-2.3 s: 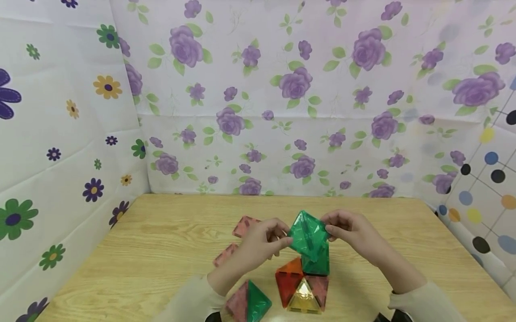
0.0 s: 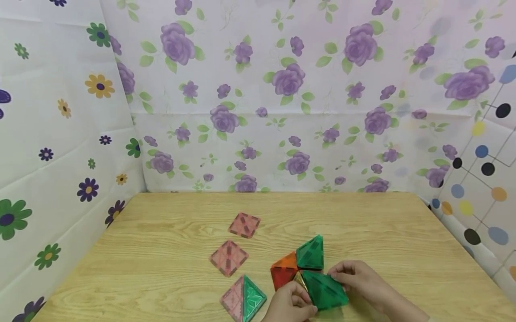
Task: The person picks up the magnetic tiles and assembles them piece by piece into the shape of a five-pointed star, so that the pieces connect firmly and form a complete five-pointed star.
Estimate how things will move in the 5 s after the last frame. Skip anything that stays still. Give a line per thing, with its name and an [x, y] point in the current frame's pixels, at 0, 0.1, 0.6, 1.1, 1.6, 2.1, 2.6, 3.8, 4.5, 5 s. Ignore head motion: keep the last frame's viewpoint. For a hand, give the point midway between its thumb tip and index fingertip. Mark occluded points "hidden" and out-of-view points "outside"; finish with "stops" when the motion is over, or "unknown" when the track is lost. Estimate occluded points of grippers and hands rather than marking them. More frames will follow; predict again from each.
left hand: [309, 301] [309, 301] [311, 299] [311, 300] [312, 301] [312, 303] [313, 303] [289, 278] [257, 278] [245, 288]
right hand: [323, 272] [323, 270] [322, 266] [323, 266] [323, 268] [323, 267] [323, 267] [329, 246] [290, 266] [261, 283]

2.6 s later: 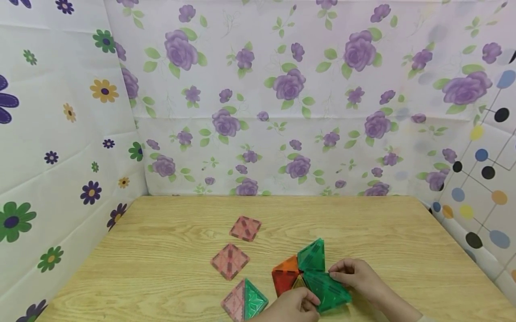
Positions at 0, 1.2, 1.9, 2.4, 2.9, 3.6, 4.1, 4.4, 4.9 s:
pink and green magnetic triangle tile pair: [244, 301] [244, 301] [244, 301] [244, 301] [244, 301] [246, 302] [246, 301] [247, 298] [251, 290]
left hand: [315, 307] [291, 280] [258, 280] [246, 291] [239, 306] [243, 304] [242, 304] [243, 300] [248, 292]
right hand: [324, 270] [330, 248] [292, 268] [262, 286] [258, 298] [257, 298] [258, 300] [259, 293] [265, 283]

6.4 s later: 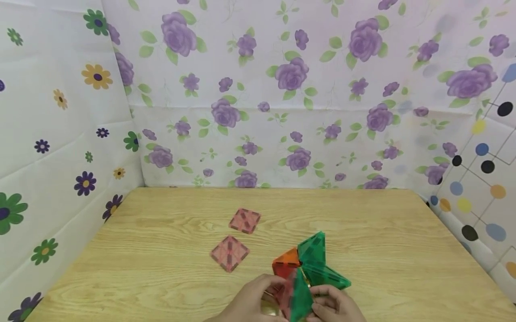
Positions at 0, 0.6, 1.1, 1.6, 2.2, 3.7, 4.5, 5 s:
pink and green magnetic triangle tile pair: [294, 294] [299, 292] [304, 292] [302, 291] [303, 293] [301, 293] [299, 283] [298, 285]
left hand: [284, 294] [292, 294] [298, 293] [298, 291] [296, 285] [294, 287] [297, 283] [297, 283]
right hand: [304, 294] [309, 293] [309, 293] [308, 294] [308, 295] [307, 292] [294, 281] [295, 281]

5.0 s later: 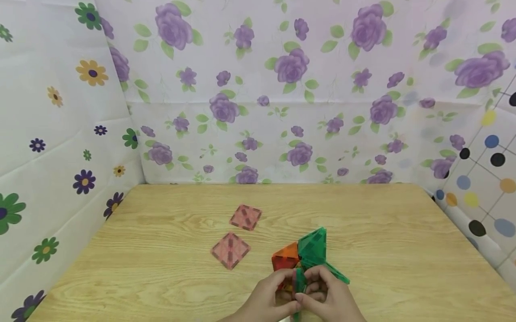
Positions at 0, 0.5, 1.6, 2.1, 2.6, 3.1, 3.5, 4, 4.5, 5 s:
pink and green magnetic triangle tile pair: [298, 284] [298, 286] [296, 286] [297, 276] [299, 271] [298, 274] [298, 276] [299, 285] stops
left hand: [297, 281] [297, 284] [292, 275] [295, 276] [283, 257] [283, 264] [283, 265] [285, 294] [288, 297] [290, 297]
right hand: [295, 279] [295, 281] [302, 275] [307, 268] [309, 266] [304, 274] [303, 277] [302, 292] [302, 295] [305, 305]

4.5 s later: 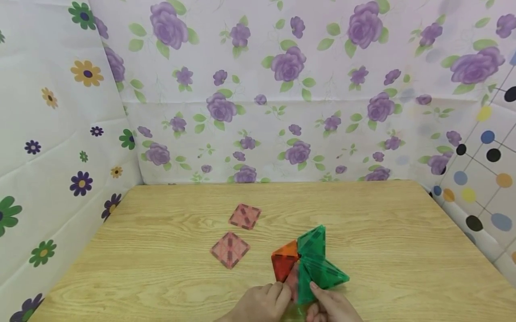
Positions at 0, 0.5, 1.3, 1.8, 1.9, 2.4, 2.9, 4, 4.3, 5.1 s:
pink magnetic triangle tile pair: [244, 216] [244, 216] [244, 216] [244, 216] [244, 216] [244, 216] [244, 216] [241, 215] [242, 215] [249, 204]
left hand: [288, 295] [290, 295] [275, 280] [254, 241] [251, 235] [245, 214] [241, 215] [239, 220] [241, 219] [241, 203]
right hand: [302, 293] [305, 302] [311, 301] [310, 264] [307, 250] [283, 204] [263, 191] [252, 208] [253, 211] [258, 195]

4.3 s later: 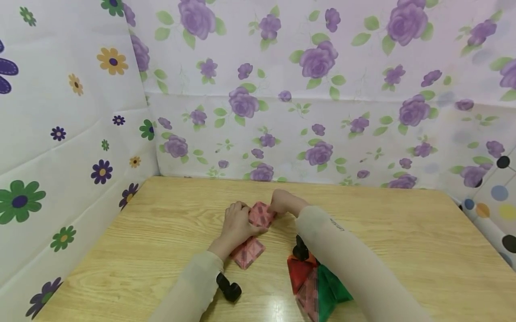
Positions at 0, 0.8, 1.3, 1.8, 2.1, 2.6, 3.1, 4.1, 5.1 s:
pink magnetic triangle tile pair: [260, 216] [269, 205] [279, 209] [293, 228] [296, 234] [299, 239] [303, 247] [307, 258] [307, 258]
left hand: [257, 219] [259, 203] [263, 203] [276, 222] [279, 229] [280, 232] [285, 236] [281, 224] [252, 231]
right hand: [270, 211] [277, 196] [284, 195] [296, 213] [299, 221] [299, 227] [299, 233] [298, 223] [270, 214]

